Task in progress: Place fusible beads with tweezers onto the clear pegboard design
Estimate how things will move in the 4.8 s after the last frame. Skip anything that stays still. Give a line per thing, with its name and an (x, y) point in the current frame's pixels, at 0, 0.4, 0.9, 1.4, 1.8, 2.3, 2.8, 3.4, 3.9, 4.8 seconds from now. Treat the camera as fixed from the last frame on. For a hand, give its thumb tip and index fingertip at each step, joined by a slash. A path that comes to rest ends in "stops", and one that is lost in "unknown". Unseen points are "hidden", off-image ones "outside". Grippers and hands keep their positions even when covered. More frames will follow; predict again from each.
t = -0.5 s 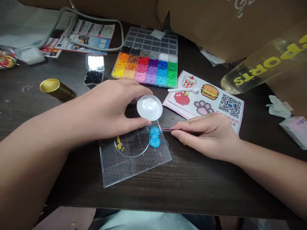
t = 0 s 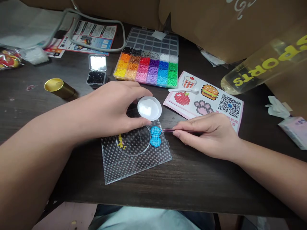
small white round dish: (150, 109) (149, 109) (149, 109) (149, 110) (158, 120) (154, 114) (150, 106) stops
pink metal tweezers: (177, 131) (177, 131) (177, 131) (176, 132) (177, 125) (183, 122) (181, 123) (178, 127) (177, 132) (176, 133)
blue fusible bead: hidden hidden hidden hidden (160, 125) (163, 122) (158, 113) stops
left hand: (152, 119)/(153, 105) (151, 122)/(153, 109) (151, 123)/(152, 109) (151, 123)/(151, 109) (158, 134)/(163, 112) (154, 129)/(161, 106) (151, 121)/(156, 98) (154, 122)/(156, 100) (154, 125)/(156, 100) (152, 123)/(155, 101)
right hand: (174, 133)/(167, 134) (176, 134)/(166, 135) (176, 134)/(169, 136) (175, 135)/(166, 138) (174, 127)/(169, 133) (177, 127)/(173, 125) (176, 129)/(171, 128) (174, 131)/(168, 134) (175, 135)/(170, 136) (174, 135)/(170, 140)

